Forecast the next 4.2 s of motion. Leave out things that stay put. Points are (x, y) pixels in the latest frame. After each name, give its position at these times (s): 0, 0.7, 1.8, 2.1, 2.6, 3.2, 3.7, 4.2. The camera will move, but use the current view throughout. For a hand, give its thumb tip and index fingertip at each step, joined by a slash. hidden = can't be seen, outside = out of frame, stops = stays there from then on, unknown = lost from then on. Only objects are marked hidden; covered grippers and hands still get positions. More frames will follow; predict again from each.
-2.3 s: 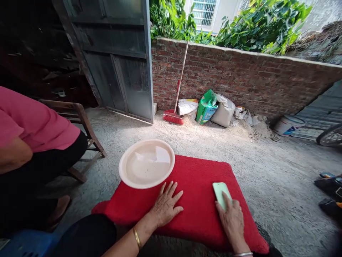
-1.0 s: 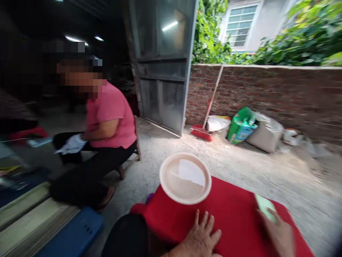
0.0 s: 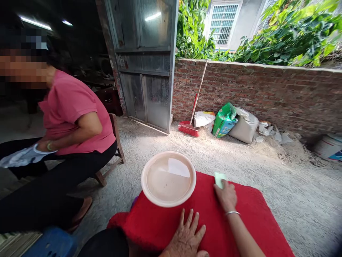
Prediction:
light green scrub brush: (221, 181) (251, 187) (225, 192) (205, 192) (225, 209) (244, 196) (276, 238) (250, 230)
left hand: outside/(205, 226) outside/(206, 227) (204, 256)/(204, 228) (203, 246)/(200, 227) (191, 225)/(194, 216) (195, 233)/(199, 228) (188, 234)/(194, 228) (181, 227)/(186, 221)
right hand: (216, 183)/(221, 182) (243, 186)/(249, 187) (219, 195)/(225, 192) (202, 199)/(204, 192) (221, 218)/(225, 210) (237, 197)/(245, 197) (270, 241)/(274, 237) (249, 241)/(250, 231)

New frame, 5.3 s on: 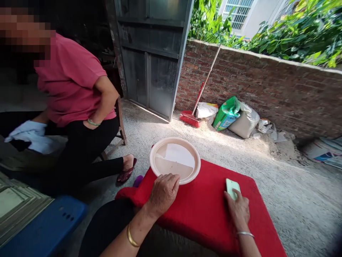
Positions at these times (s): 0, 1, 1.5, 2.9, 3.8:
light green scrub brush: (233, 190) (212, 195) (200, 198) (263, 232) (181, 197)
left hand: (176, 178)/(179, 179) (176, 176)/(179, 178) (169, 174)/(172, 175) (181, 187)/(185, 190) (175, 180)/(178, 183)

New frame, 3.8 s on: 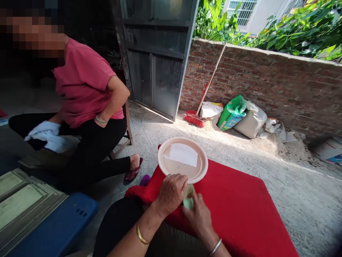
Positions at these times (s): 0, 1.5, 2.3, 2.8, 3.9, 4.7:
light green scrub brush: (189, 197) (268, 196) (240, 171) (236, 169) (217, 172) (224, 194)
left hand: (184, 180)/(187, 183) (192, 203)/(197, 192) (201, 213)/(203, 197) (201, 212)/(203, 198) (201, 214)/(201, 217) (214, 214)/(211, 203)
right hand: (187, 208)/(187, 200) (259, 196)/(261, 197) (235, 172)/(239, 173) (230, 172)/(231, 170) (211, 176)/(213, 175) (216, 197)/(219, 195)

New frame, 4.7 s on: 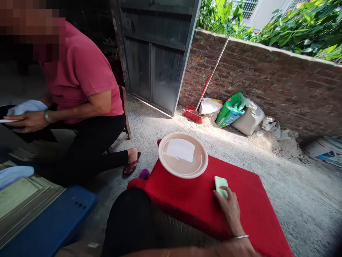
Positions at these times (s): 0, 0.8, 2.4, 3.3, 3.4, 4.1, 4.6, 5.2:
light green scrub brush: (222, 187) (195, 200) (263, 236) (249, 191) (260, 195) (221, 179) (253, 184) (244, 177)
left hand: (214, 206)/(210, 195) (182, 166)/(184, 164) (209, 206)/(214, 205) (186, 180)/(189, 175) (185, 181)/(189, 176) (158, 154)/(152, 150) (166, 159)/(161, 153) (166, 160)/(160, 152)
right hand: (214, 189)/(217, 188) (192, 213)/(192, 204) (259, 243)/(258, 237) (241, 193)/(245, 193) (248, 191)/(254, 194) (216, 183)/(219, 181) (246, 186)/(248, 186) (239, 181)/(241, 180)

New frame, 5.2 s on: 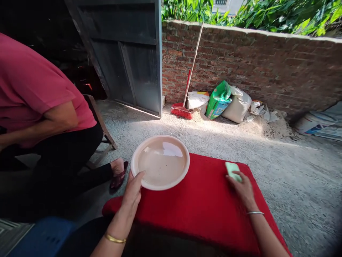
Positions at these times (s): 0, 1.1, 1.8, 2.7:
light green scrub brush: (234, 171) (243, 169) (201, 185) (197, 231)
right hand: (228, 177)/(231, 175) (235, 170)/(242, 171) (193, 192)/(197, 187) (199, 251)/(199, 236)

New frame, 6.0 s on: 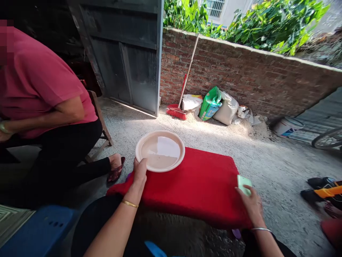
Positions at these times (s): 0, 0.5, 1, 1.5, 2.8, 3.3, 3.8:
light green scrub brush: (245, 186) (242, 174) (239, 161) (223, 154) (181, 174) (181, 179) (221, 195)
right hand: (235, 185)/(240, 186) (232, 174)/(236, 176) (231, 161)/(236, 163) (216, 154)/(221, 155) (177, 182)/(178, 175) (177, 189)/(179, 182) (213, 199)/(217, 195)

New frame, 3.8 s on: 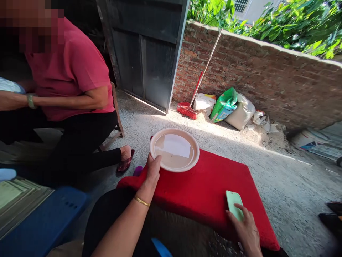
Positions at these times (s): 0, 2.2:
light green scrub brush: (235, 205) (228, 179)
right hand: (226, 208)/(230, 204) (220, 182)/(224, 181)

